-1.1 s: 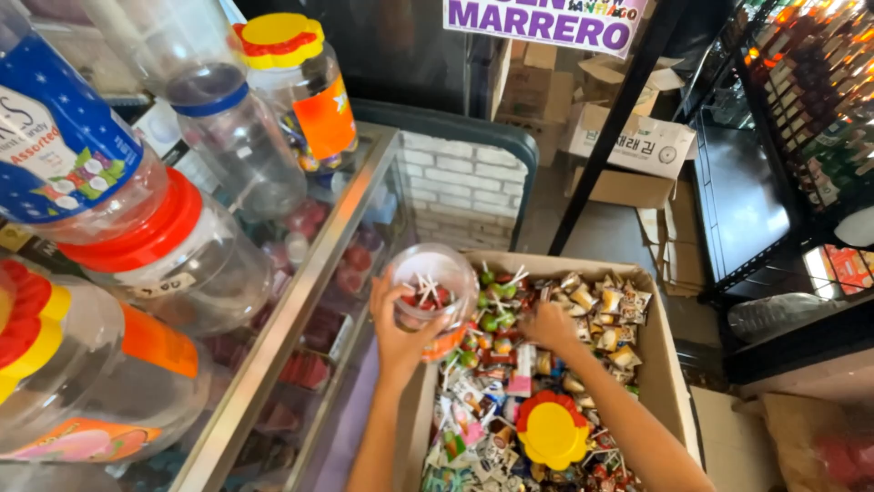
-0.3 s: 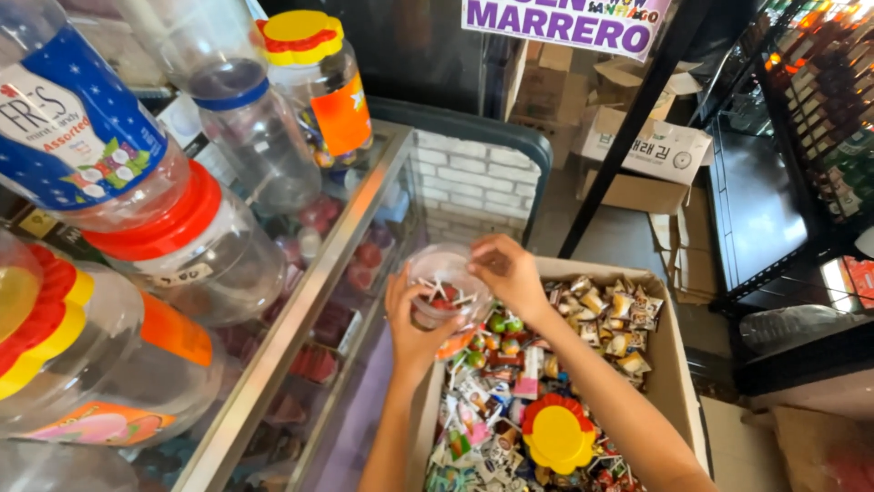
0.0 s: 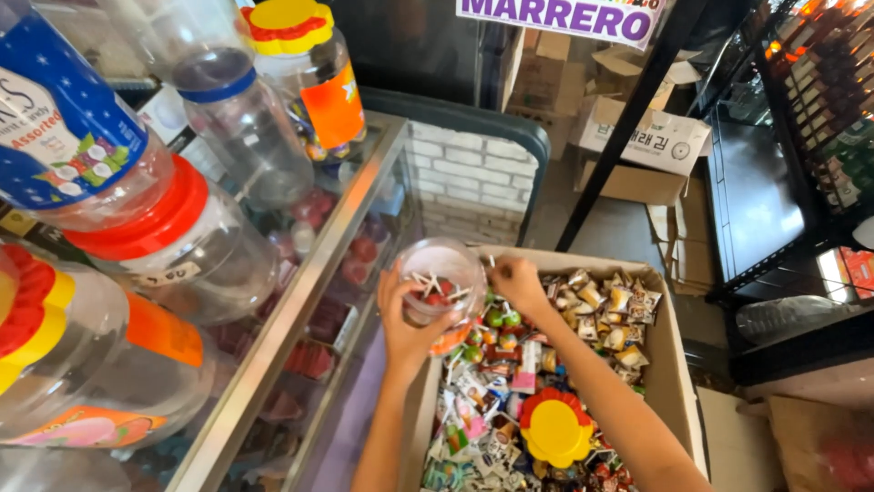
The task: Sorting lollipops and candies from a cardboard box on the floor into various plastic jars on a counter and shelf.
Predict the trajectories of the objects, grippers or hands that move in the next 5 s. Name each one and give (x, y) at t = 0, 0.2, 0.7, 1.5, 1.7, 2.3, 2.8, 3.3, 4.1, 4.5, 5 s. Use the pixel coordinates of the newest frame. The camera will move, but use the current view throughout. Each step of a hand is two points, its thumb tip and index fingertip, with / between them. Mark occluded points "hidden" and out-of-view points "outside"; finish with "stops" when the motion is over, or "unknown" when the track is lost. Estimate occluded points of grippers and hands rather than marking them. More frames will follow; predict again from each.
right hand: (491, 274)/(495, 276) (502, 336)/(503, 332) (509, 339)/(509, 328) (465, 281)/(448, 260) (500, 259)/(495, 244) (488, 322)/(497, 311) (507, 231)/(501, 237) (498, 256)/(494, 254) (494, 328)/(502, 316) (498, 263)/(513, 240) (482, 273)/(482, 259)

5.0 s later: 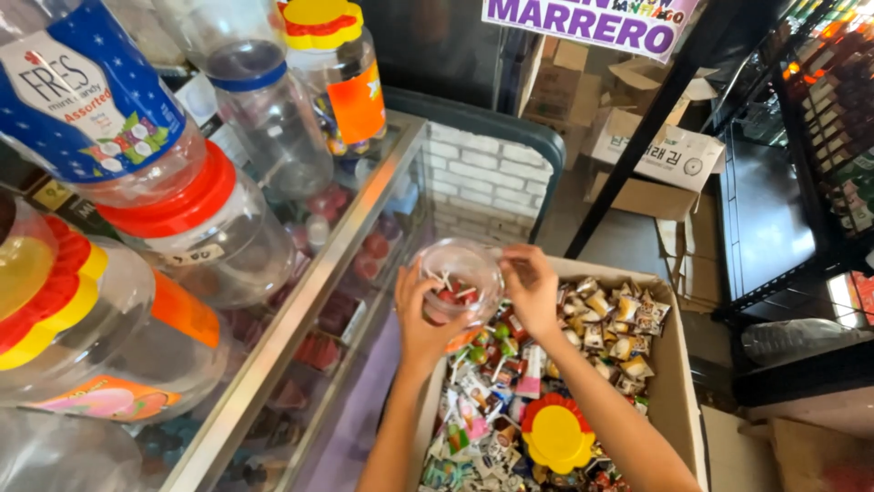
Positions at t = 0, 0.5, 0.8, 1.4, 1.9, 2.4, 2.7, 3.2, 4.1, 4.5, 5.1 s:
right hand: (494, 273)/(495, 259) (494, 335)/(486, 329) (486, 347)/(478, 325) (532, 290)/(538, 291) (485, 270)/(478, 256) (516, 279)/(515, 265) (536, 308)/(529, 298) (507, 313)/(510, 303) (465, 289)/(455, 276) (501, 285)/(507, 272) (542, 232)/(543, 240)

